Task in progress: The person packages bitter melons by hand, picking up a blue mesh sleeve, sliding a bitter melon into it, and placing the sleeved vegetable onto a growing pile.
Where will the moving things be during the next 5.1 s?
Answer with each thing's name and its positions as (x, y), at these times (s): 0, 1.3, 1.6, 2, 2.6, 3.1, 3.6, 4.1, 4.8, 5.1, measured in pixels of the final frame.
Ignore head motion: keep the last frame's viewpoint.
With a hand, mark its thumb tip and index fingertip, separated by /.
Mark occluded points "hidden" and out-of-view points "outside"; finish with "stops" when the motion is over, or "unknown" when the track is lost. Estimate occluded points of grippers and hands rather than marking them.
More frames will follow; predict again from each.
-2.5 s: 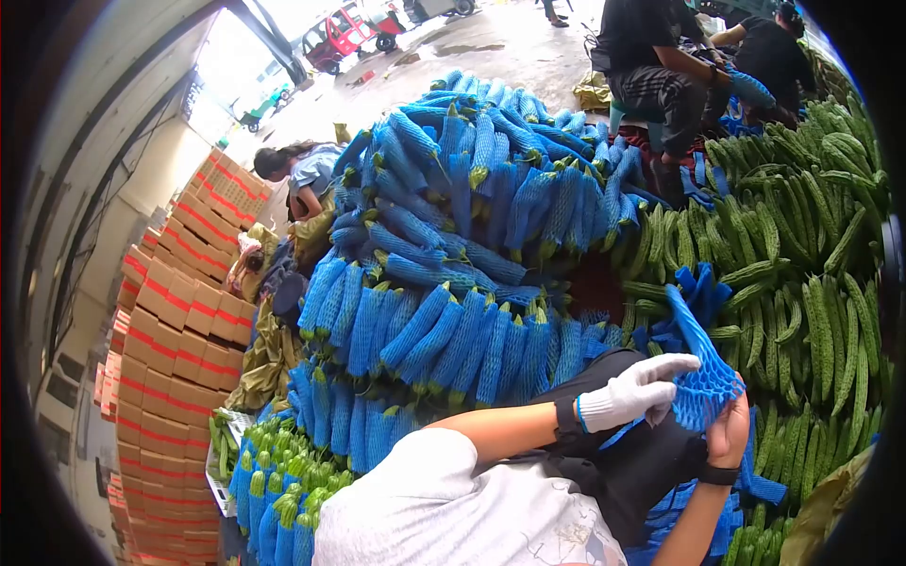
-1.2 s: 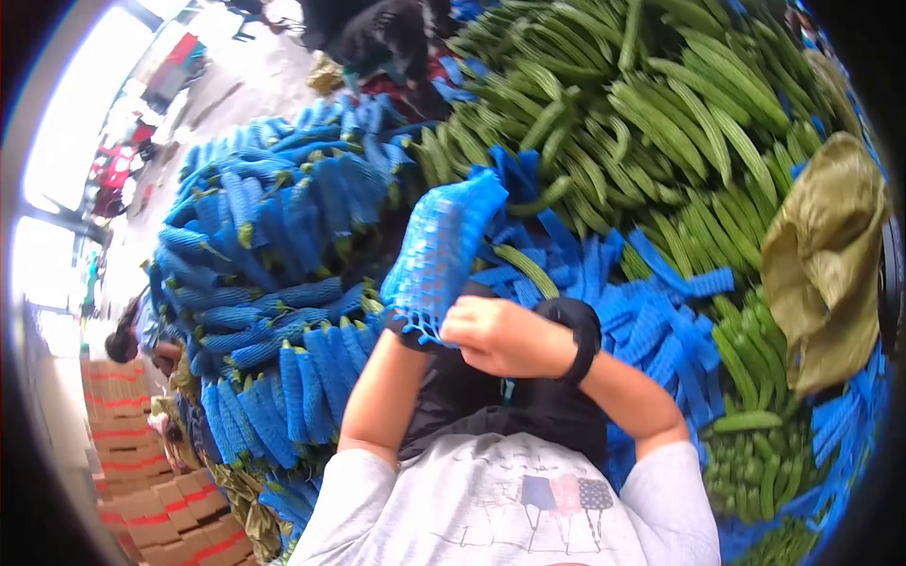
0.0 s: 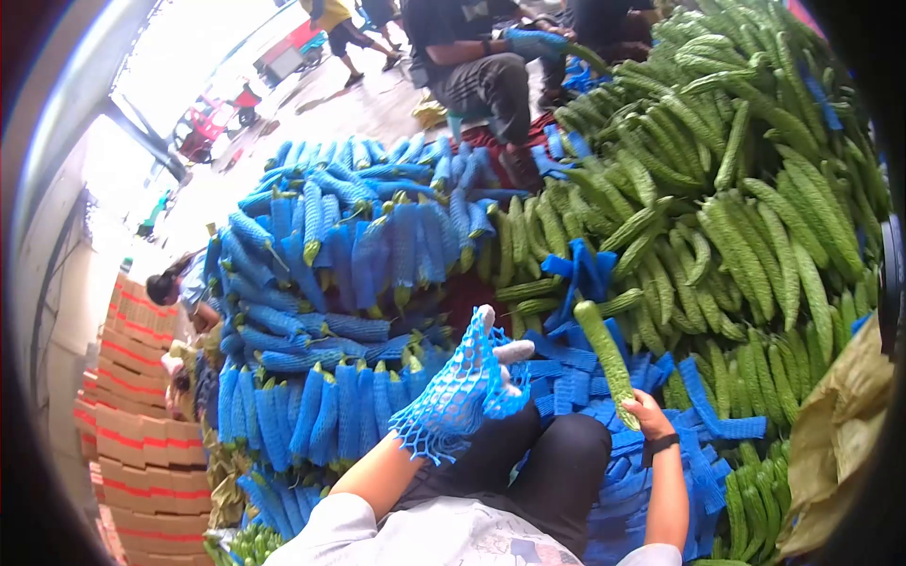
blue mesh sleeve: (460, 389) (504, 520) (568, 525) (570, 526) (524, 485) (506, 434) (453, 432) (372, 406) (260, 463) (301, 530)
green bitter melon: (607, 361) (656, 406) (696, 433) (692, 486) (623, 459) (519, 425) (460, 427) (379, 395) (258, 461) (300, 527)
left hand: (505, 371)/(488, 310) (572, 497)/(581, 483) (593, 508)/(607, 491) (603, 521)/(620, 502) (526, 493)/(551, 482) (467, 456)/(477, 425) (410, 461)/(417, 441) (375, 414)/(375, 365) (267, 460)/(250, 454) (302, 523)/(286, 519)
right hand: (624, 402)/(619, 396) (540, 485)/(555, 486) (652, 477)/(660, 484) (630, 483)/(658, 476) (628, 413)/(632, 408) (567, 420)/(623, 399) (544, 431)/(539, 393) (406, 469)/(422, 439) (559, 421)/(560, 408) (598, 411)/(597, 400)

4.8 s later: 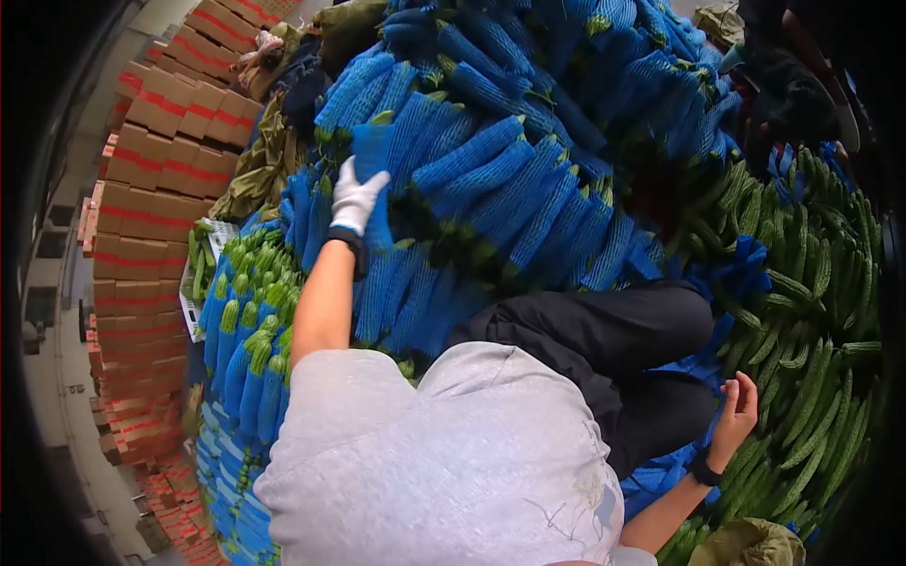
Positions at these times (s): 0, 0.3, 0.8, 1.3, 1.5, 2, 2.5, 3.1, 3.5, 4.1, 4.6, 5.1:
blue mesh sleeve: (372, 177) (343, 273) (395, 276) hidden hidden hidden hidden hidden hidden hidden hidden hidden
green bitter melon: (372, 173) (343, 269) (398, 275) hidden hidden hidden hidden hidden hidden hidden hidden hidden
blue mesh sleeve: hidden hidden hidden hidden hidden (762, 405) (762, 394) (757, 426) (761, 434) (766, 318) (757, 303) (775, 366)
left hand: (387, 177)/(361, 158) (351, 267)/(332, 251) (417, 250)/(399, 255) (680, 268)/(681, 261) (688, 272)/(690, 266) (753, 428)/(777, 395) (744, 413)/(774, 401) (728, 454)/(750, 464) (706, 411)/(712, 403) (749, 338)/(754, 334) (729, 308)/(739, 300) (793, 366)/(798, 353)
right hand: (736, 383)/(738, 373) (743, 396)/(743, 387) (715, 414)/(717, 410) (642, 357)/(645, 347) (645, 367)/(646, 362) (764, 428)/(759, 423) (749, 423)/(763, 411) (753, 410)/(745, 410) (747, 400)/(749, 405) (721, 384)/(736, 385) (725, 375)/(738, 369) (725, 411)/(733, 401)

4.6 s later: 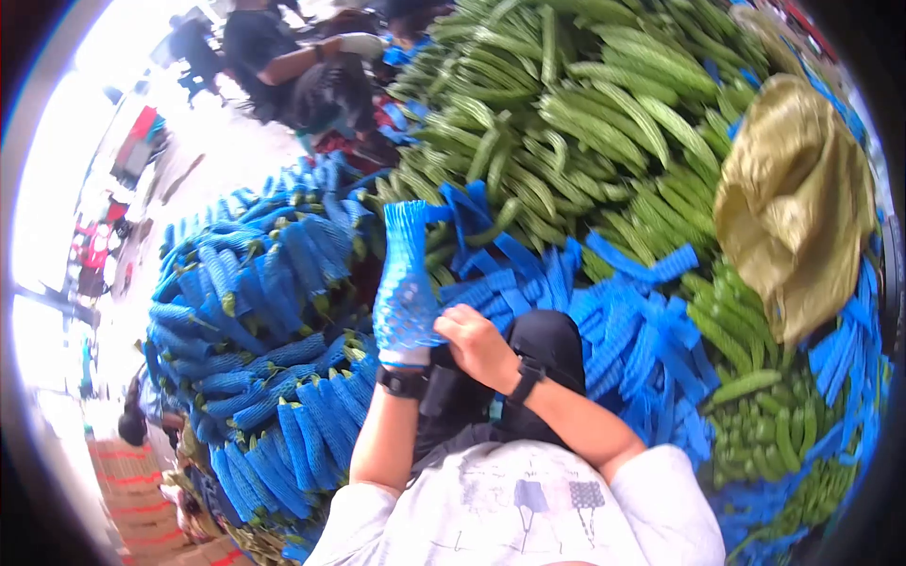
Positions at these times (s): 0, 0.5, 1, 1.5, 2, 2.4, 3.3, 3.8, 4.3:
blue mesh sleeve: (405, 283) (459, 270) (466, 263) (472, 261) (475, 266) (506, 299) (442, 358) (480, 280) (420, 276)
green bitter melon: hidden (538, 224) (538, 224) (516, 212) (586, 160) (589, 163) (523, 207) (475, 287) (423, 271)
left hand: (424, 299)/(420, 284) (475, 230)/(473, 214) (470, 237)/(466, 228) (471, 235)/(468, 228) (501, 229)/(499, 210) (553, 267)/(546, 229) (486, 318)/(480, 294) (457, 368)/(440, 322) (375, 354)/(380, 343)
right hand: (451, 341)/(440, 332) (487, 345)/(474, 337) (554, 247)/(558, 233) (525, 238)/(535, 224) (587, 205)/(582, 189) (563, 236)/(571, 202) (437, 322)/(427, 304) (530, 184)/(544, 166) (458, 292)/(470, 275)

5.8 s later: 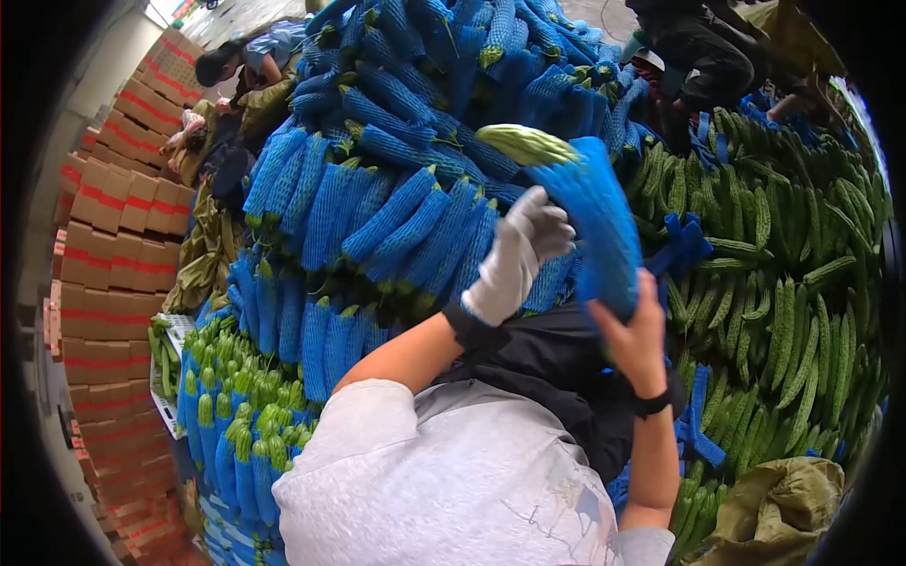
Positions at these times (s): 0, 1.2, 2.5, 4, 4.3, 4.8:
blue mesh sleeve: (600, 226) (367, 369) (564, 96) (595, 103) stops
green bitter melon: (592, 205) (370, 363) (567, 94) (593, 106) stops
blue mesh sleeve: hidden hidden (692, 214) (694, 228) (713, 256) (730, 255)
left hand: (520, 214)/(553, 196) (375, 380)/(349, 368) (598, 137)/(579, 97) (686, 231)/(681, 225) (695, 247)/(696, 245) (730, 295)/(738, 272)
right hand: (593, 309)/(621, 269) (702, 327)/(697, 323) (671, 297)/(672, 294) (687, 316)/(686, 314) (707, 307)/(708, 307) (723, 291)/(717, 289)

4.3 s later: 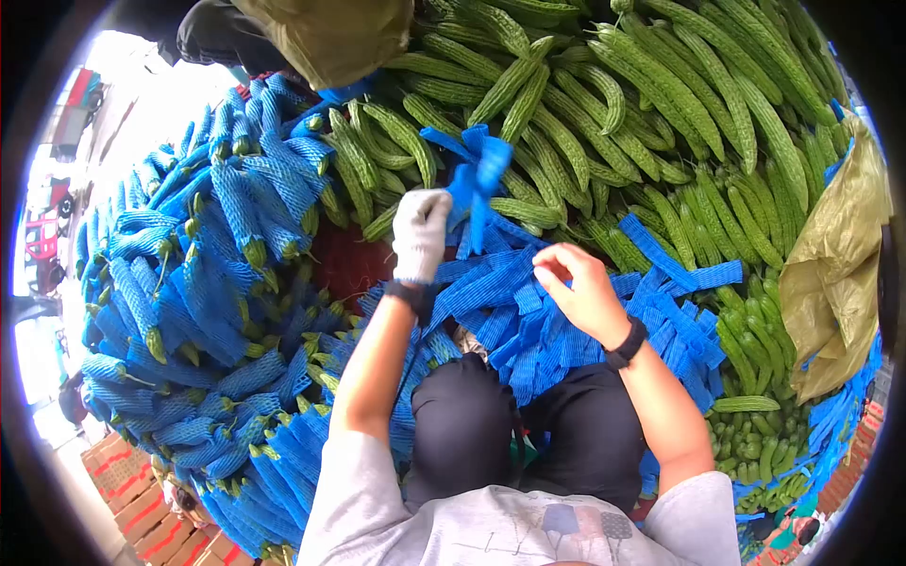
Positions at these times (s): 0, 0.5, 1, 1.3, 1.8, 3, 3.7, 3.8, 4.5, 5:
blue mesh sleeve: (474, 181) (431, 311) (497, 457) (409, 487) (447, 531) (381, 357) (406, 357) (400, 364) (436, 482) (409, 533)
curved green bitter melon: (522, 211) (522, 211) (522, 211) (522, 211) (522, 211) (522, 211) (493, 210) (492, 201) (518, 362) (426, 435)
left hand: (446, 201)/(445, 196) (511, 348)/(486, 279) (460, 492)/(429, 436) (423, 491)/(398, 459) (479, 532)/(484, 546) (435, 328)/(429, 307) (434, 321)/(407, 290) (428, 327)/(399, 294) (480, 423)/(477, 399) (429, 477)/(415, 458)
right hand: (532, 278)/(537, 267) (503, 326)/(498, 308) (458, 460)/(454, 442) (450, 462)/(434, 444) (424, 487)/(451, 466) (514, 239)/(509, 232) (534, 216)/(532, 200) (537, 219)/(540, 198) (543, 402)/(546, 344) (416, 450)/(418, 450)

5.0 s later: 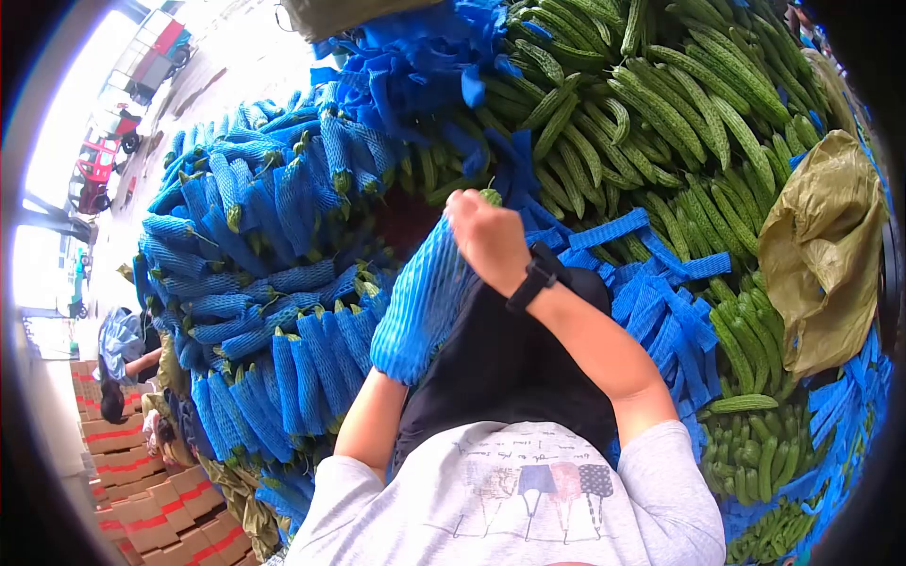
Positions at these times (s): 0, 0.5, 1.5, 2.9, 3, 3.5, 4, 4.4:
blue mesh sleeve: (425, 300) (447, 244) (438, 321) (271, 425) (273, 466) (312, 494) hidden hidden
curved green bitter melon: (460, 233) (450, 242) (441, 313) (271, 422) (272, 464) (311, 492) hidden hidden
blue mesh sleeve: (609, 229) (609, 229) (609, 229) hidden hidden hidden (600, 225) (585, 193)
left hand: (451, 277)/(449, 239) (394, 290)/(393, 267) (407, 368)/(416, 354) (285, 423)/(266, 422) (287, 459)/(264, 465) (320, 492)/(311, 490) (318, 400)/(315, 407) (467, 212)/(467, 206)
right hand: (457, 209)/(458, 209) (503, 181)/(504, 191) (424, 278)/(434, 266) (426, 310)/(409, 296) (443, 292)/(432, 281) (496, 237)/(494, 231) (600, 260)/(599, 256) (586, 229)/(581, 213)

